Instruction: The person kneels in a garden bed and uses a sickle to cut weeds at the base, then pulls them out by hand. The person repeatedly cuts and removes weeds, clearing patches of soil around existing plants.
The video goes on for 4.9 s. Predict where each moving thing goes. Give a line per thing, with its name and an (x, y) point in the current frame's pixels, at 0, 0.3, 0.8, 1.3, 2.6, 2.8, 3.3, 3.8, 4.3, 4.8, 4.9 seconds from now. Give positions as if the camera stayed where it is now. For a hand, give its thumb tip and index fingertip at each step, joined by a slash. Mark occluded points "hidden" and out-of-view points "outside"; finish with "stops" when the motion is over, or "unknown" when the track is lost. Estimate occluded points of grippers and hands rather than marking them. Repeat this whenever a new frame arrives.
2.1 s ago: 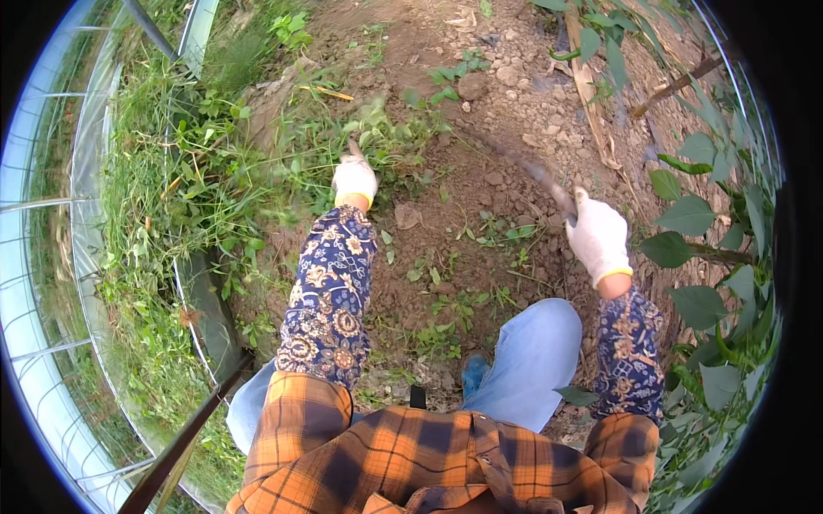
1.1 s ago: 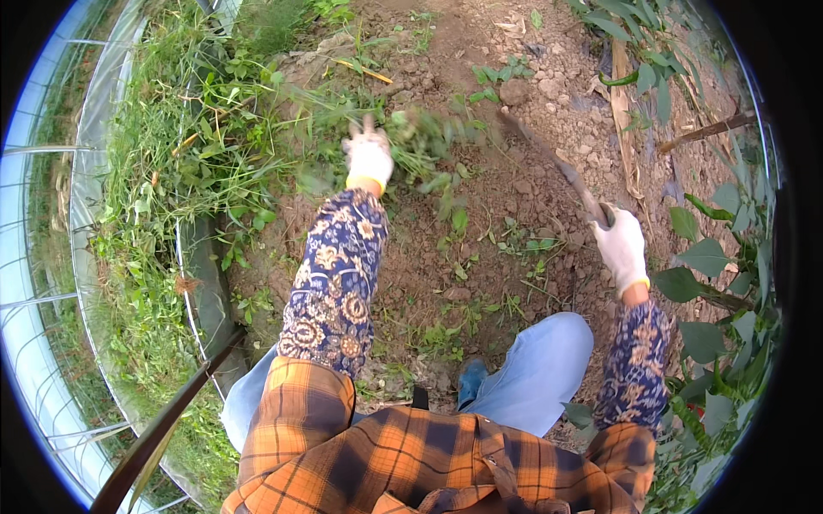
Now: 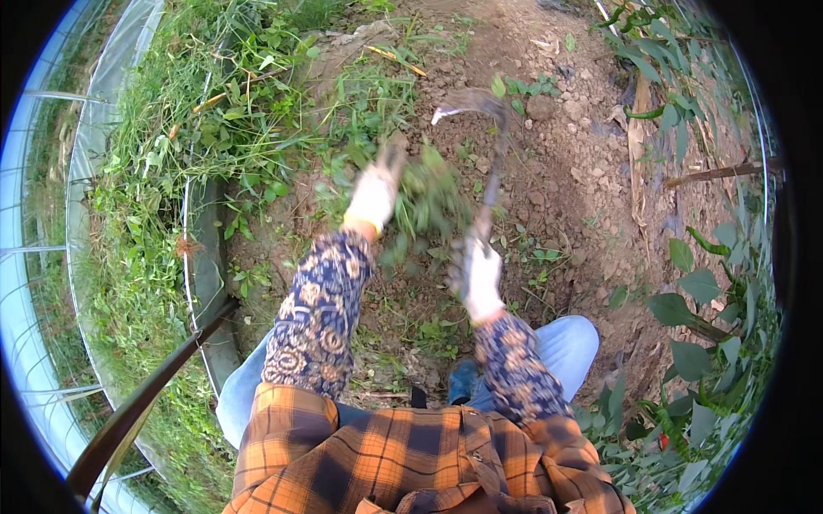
sickle with wooden handle: (495, 173) (441, 229) (547, 212) (566, 212) (577, 184) (569, 180) (574, 179) (566, 175) (577, 182) (568, 181) (575, 183)
large bunch of leafy weeds and grass: (414, 195) (394, 187) (460, 219) (408, 130) (438, 104) (408, 92) (409, 146) (458, 198) (321, 149) (372, 141) (362, 119)
left hand: (381, 181)/(390, 160) (373, 187)/(371, 191) (424, 182)/(427, 180) (408, 123)/(402, 128) (430, 99)/(424, 100) (399, 92)/(398, 96) (391, 141)/(386, 139) (434, 196)/(438, 180) (324, 166)/(317, 167) (372, 142)/(366, 145) (364, 127)/(360, 127)
right hand: (471, 235)/(458, 249) (437, 281)/(431, 299) (513, 287)/(502, 300) (587, 281)/(599, 255) (618, 219)/(624, 219) (608, 218)/(615, 213) (613, 215)/(618, 211) (610, 211)/(618, 206) (612, 214)/(619, 207) (615, 220)/(621, 212) (614, 222)/(619, 214)

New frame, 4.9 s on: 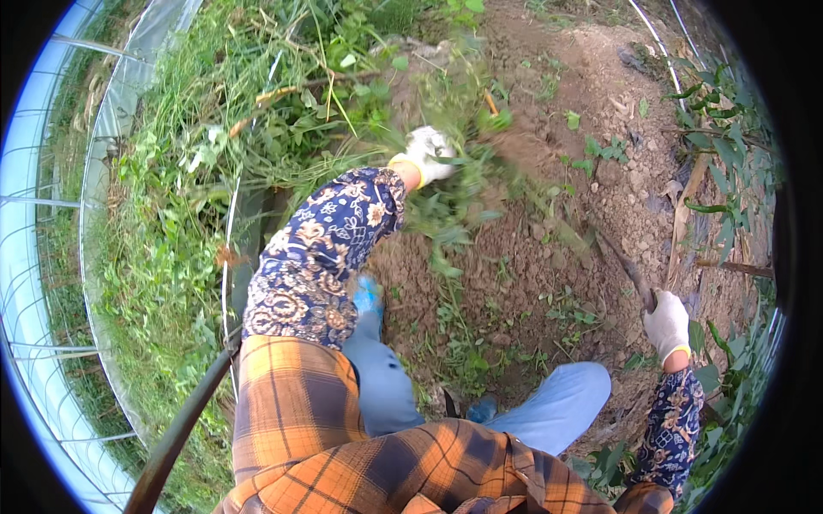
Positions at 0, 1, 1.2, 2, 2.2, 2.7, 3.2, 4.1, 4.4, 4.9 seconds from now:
sickle with wooden handle: (626, 263) (618, 266) (602, 259) (608, 255) (618, 268) (613, 259) stops
large bunch of leafy weeds and grass: (440, 154) (296, 74) (124, 136) hidden hidden hidden hidden hidden hidden hidden
small handful of green weeds: hidden (267, 125) (267, 125) (267, 125) (302, 129) (306, 168) (334, 118) (324, 107) (307, 127) (361, 122)
left hand: (441, 164)/(435, 161) (240, 62)/(247, 61) (117, 180)/(113, 179) (350, 175)/(362, 135) (323, 172)/(319, 129) (319, 172)/(308, 174) (352, 141)/(336, 129) (349, 117)/(349, 106) (319, 140)/(315, 145) (377, 146)/(367, 137)
right hand: (650, 307)/(656, 300) (641, 314)/(648, 305) (633, 308)/(639, 298) (638, 293)/(642, 294) (637, 311)/(644, 302) (642, 310)/(649, 292) (640, 312)/(645, 303) (642, 308)/(649, 300) stops

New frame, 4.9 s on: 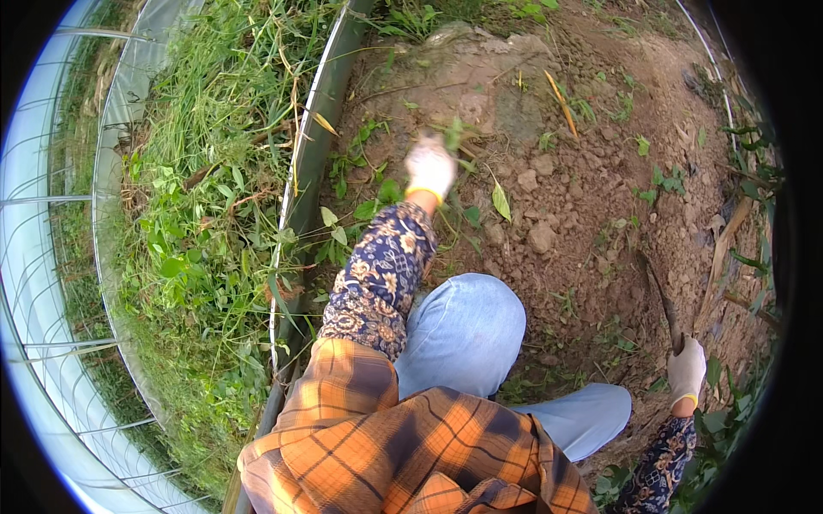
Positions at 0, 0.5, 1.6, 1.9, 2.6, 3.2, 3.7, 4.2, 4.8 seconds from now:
sickle with wooden handle: (665, 302) (664, 297) (665, 299) (665, 294) (671, 287) (669, 272) (668, 284) (666, 280) (663, 299)
small handful of green weeds: (445, 139) (398, 149) (371, 215) (382, 204) (114, 293) hidden hidden hidden hidden
thin yellow stick: (561, 104) (561, 104) (561, 104) (561, 104) (561, 104) (561, 104) (561, 104) (561, 104) (587, 67)
left hand: (446, 152)/(433, 138) (422, 150)/(408, 147) (375, 222)/(351, 208) (386, 202)/(374, 205) (121, 282)/(89, 276) (221, 236)/(209, 228) (314, 255)/(295, 207) (599, 160)/(579, 122) (564, 72)/(555, 78)
right hand: (680, 348)/(684, 346) (680, 352)/(686, 342) (681, 348)/(686, 340) (684, 343)/(689, 333) (687, 318)/(686, 315) (691, 307)/(690, 305) (680, 311)/(675, 321) (688, 327)/(684, 328) (695, 345)/(698, 342)

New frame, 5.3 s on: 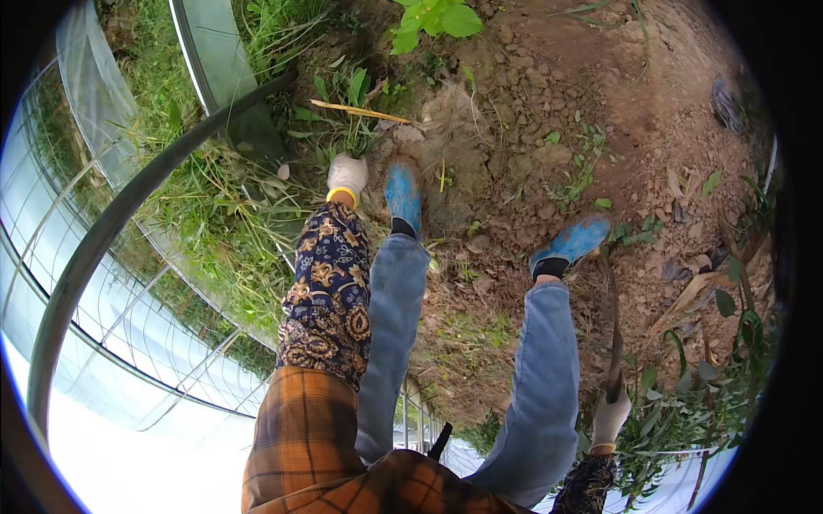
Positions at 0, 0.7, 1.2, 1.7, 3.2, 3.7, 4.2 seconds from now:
sickle with wooden handle: (615, 328) (657, 302) (665, 279) (673, 271) hidden hidden hidden
thin yellow stick: (363, 112) (658, 118) outside (532, 7) outside stops
bright green broad-leaved weed: (435, 17) (435, 17) (369, 49) (476, 67) hidden hidden hidden
left hand: (365, 156)/(350, 164) (581, 97)/(564, 65) (430, 36)/(411, 21) (469, 99)/(461, 81) (62, 288)/(95, 287) (143, 304)/(130, 282) (213, 170)/(232, 167)
right hand: (606, 387)/(621, 369) (639, 365)/(656, 342) (658, 353)/(672, 332) (670, 338)/(682, 326) unknown

